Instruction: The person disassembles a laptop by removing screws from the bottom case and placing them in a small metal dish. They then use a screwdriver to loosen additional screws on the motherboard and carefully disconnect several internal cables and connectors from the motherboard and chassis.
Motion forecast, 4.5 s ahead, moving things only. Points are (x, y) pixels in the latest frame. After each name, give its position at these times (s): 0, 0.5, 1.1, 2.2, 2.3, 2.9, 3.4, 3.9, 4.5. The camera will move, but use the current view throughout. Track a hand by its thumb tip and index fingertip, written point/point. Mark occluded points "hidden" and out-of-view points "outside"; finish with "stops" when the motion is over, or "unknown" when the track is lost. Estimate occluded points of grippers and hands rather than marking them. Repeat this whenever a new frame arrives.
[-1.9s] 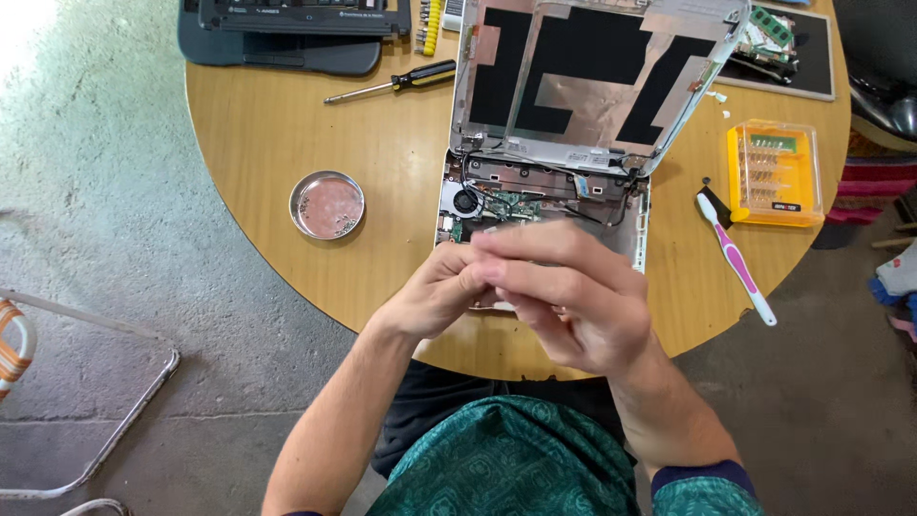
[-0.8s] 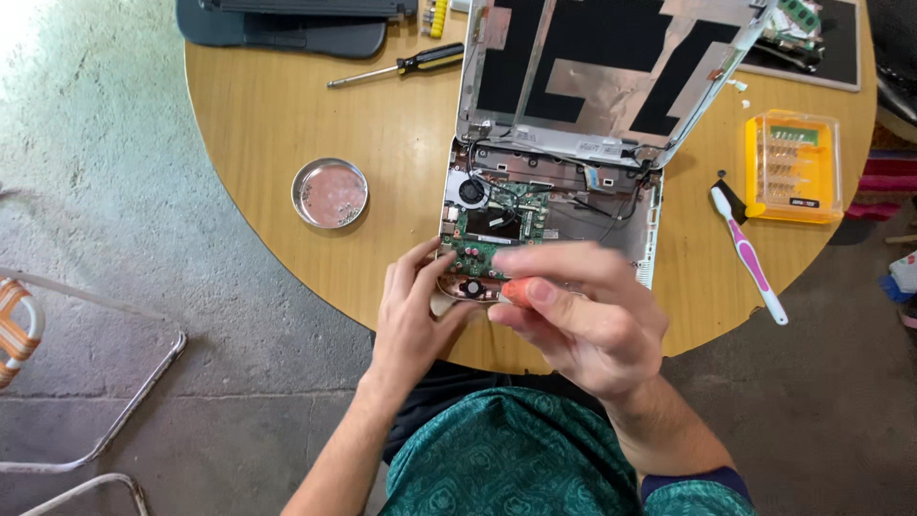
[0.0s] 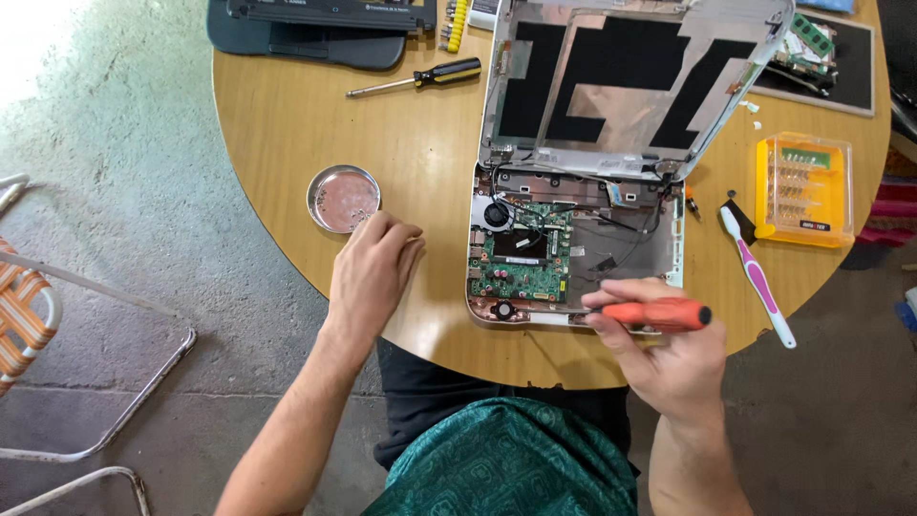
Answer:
long red-handled screwdriver: (623, 312) (744, 312) (719, 307) (725, 316) (724, 320) (727, 312) (707, 313) (629, 291) (602, 297)
left hand: (421, 242)/(418, 237) (467, 279)/(468, 290) (503, 301)/(509, 304) (514, 304)/(520, 302) (517, 304)/(522, 304) (539, 360)/(539, 338) (514, 323)/(516, 313) (453, 303)/(436, 268) (454, 302)/(456, 294)
right hand: (584, 314)/(603, 287) (717, 314)/(695, 304) (689, 302)/(674, 300) (631, 305)/(606, 300) (631, 308)/(608, 300) (634, 306)/(610, 303) (624, 309)/(594, 316) (543, 292)/(537, 303) (527, 293)/(530, 309)

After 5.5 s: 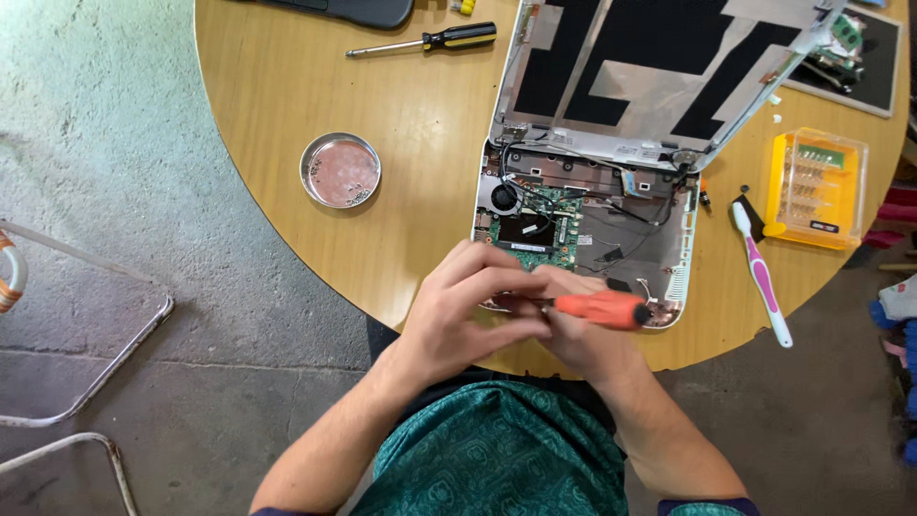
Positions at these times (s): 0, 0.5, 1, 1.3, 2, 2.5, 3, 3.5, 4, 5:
long red-handled screwdriver: (566, 305) (551, 290) (534, 290) (535, 283) (522, 267) (530, 303) (528, 305) (527, 307) (820, 300) (731, 241)
left hand: (552, 324)/(544, 278) (534, 300)/(537, 299) (529, 308)/(537, 284) (520, 307)/(538, 290) (520, 298)/(536, 306) (521, 317)/(538, 328) (520, 326)/(529, 328) (516, 326)/(525, 335) (483, 315)/(475, 290) (485, 312)/(501, 312)
right hand: (512, 290)/(529, 304) (511, 303)/(514, 310) (509, 304)/(533, 315) (492, 300)/(521, 299) (499, 302)/(536, 313) (499, 303)/(512, 317) (495, 301)/(520, 321) (501, 300)/(518, 321) (656, 312)/(671, 307) (727, 318)/(715, 306)

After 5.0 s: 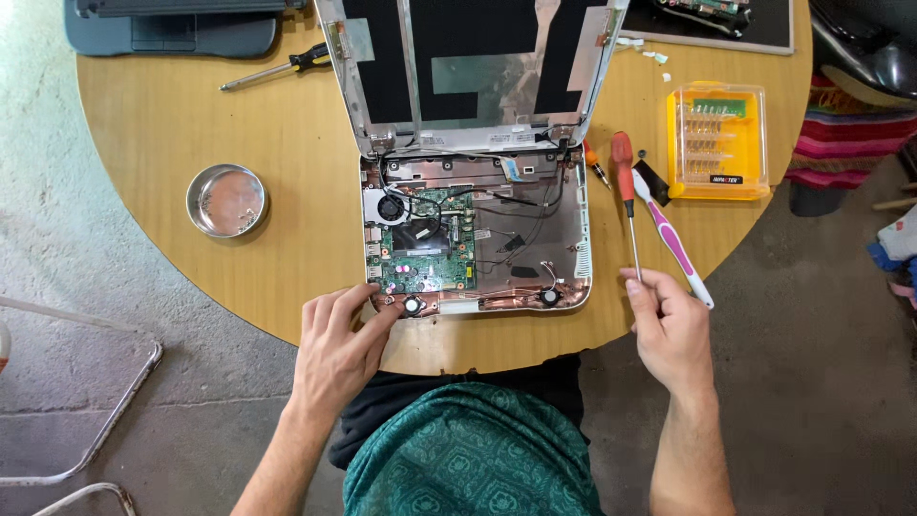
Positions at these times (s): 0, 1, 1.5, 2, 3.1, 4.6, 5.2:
long red-handled screwdriver: (629, 205) (599, 165) stops
black cable with white connector: (545, 214) (545, 214) (545, 214) (545, 214) hidden (534, 148) (584, 174)
left hand: (384, 314)/(398, 312) (384, 307)/(386, 294) (396, 266)/(384, 256) (416, 213)/(416, 208) (420, 213)/(422, 195) (425, 165)/(426, 153) (424, 166)/(428, 151)
right hand: (635, 284)/(624, 273) (612, 241)/(621, 236) (614, 236)/(621, 234) (617, 238)/(619, 236) (458, 230)/(453, 193) (540, 145)/(522, 139) (620, 134)/(628, 119)

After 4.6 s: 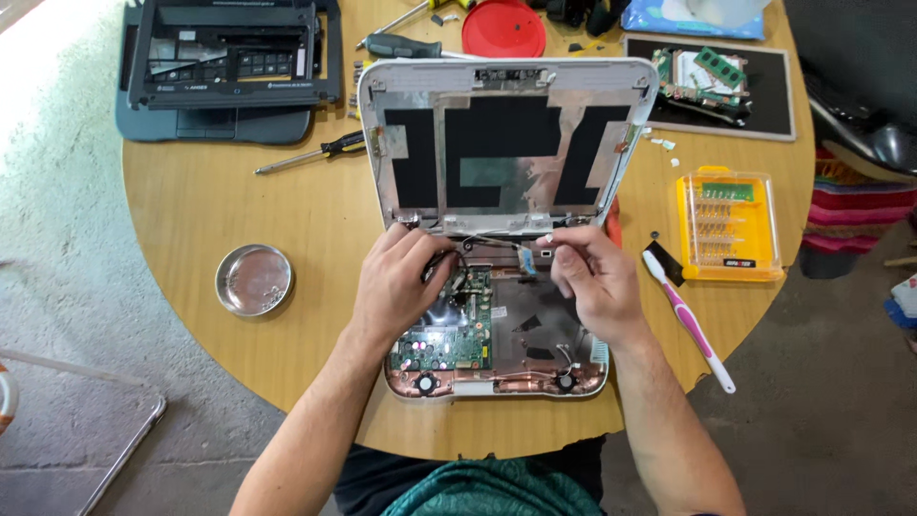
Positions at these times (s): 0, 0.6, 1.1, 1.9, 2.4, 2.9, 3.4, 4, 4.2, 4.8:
black cable with white connector: (559, 247) (608, 274) (618, 241) (525, 287) (491, 294) (485, 288) (478, 288) (486, 281) stops
left hand: (452, 256)/(453, 247) (451, 259)/(456, 246) (449, 246)/(447, 245) (456, 269)/(460, 255) (445, 307)/(456, 279) (458, 298)/(461, 274) (454, 294)/(452, 271) (444, 275)/(446, 266) (439, 268)/(439, 272) (437, 266)/(436, 274)
right hand: (565, 247)/(547, 239) (643, 240)/(650, 225) (643, 259)/(674, 253) (512, 282)/(516, 275) (491, 292)/(491, 287) (489, 289)/(489, 284) (482, 288)/(489, 281) stops

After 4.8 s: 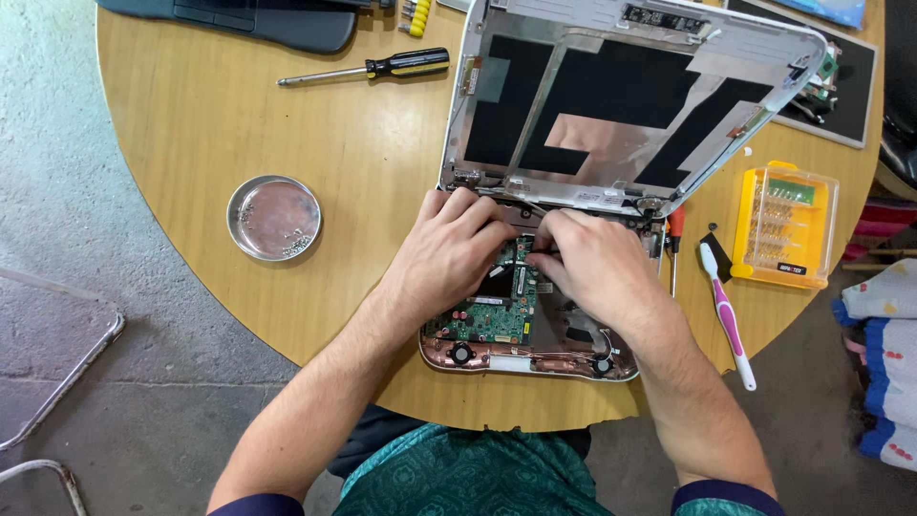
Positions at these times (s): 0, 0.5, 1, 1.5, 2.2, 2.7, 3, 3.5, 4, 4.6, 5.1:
black cable with white connector: (536, 247) (596, 279) stops
thin speaker wire with white plug: (605, 341) (605, 341) hidden hidden (597, 332) (609, 341) (608, 342) (597, 333) (603, 336) (621, 341) (584, 388)
left hand: (501, 232)/(497, 241) (497, 241)/(513, 239) (507, 261)/(511, 261) (510, 265)/(517, 262) (500, 235)/(515, 240) (499, 236)/(514, 242) (497, 235)/(515, 242) (497, 233)/(515, 239) (498, 234)/(515, 241) (504, 236)/(518, 240) (575, 345)/(571, 339)
right hand: (539, 260)/(544, 246) (569, 256)/(587, 233) (534, 291)/(542, 262) (557, 294)/(559, 262) (615, 356)/(605, 349) (644, 361)/(636, 355) (636, 367)/(629, 359) (600, 334)/(612, 325) (606, 339)/(613, 339) (629, 354)/(634, 331) (616, 402)/(623, 386)

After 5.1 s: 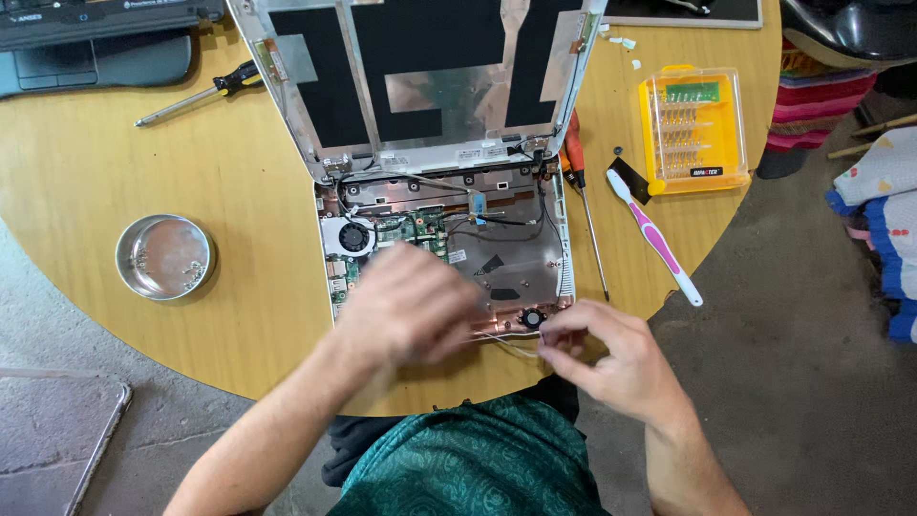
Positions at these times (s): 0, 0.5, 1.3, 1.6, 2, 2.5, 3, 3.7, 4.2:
thin speaker wire with white plug: (516, 348) (521, 379) (522, 345) (522, 349) (516, 350) (516, 344) (526, 349) (512, 354) (512, 354)
left hand: (477, 310)/(476, 305) (507, 358)/(491, 352) (508, 344)/(495, 344) (512, 356)/(489, 352) (504, 361)/(489, 354) (516, 357)/(498, 348) (515, 350)/(505, 337) (417, 280)/(417, 271) (355, 199)/(355, 204)
right hand: (545, 354)/(545, 338) (536, 380)/(549, 368) (535, 345)/(536, 338) (531, 351)/(544, 339) (522, 347)/(532, 340) (515, 344)/(520, 349) (577, 320)/(578, 308) (530, 296)/(528, 293) (481, 290)/(486, 281)

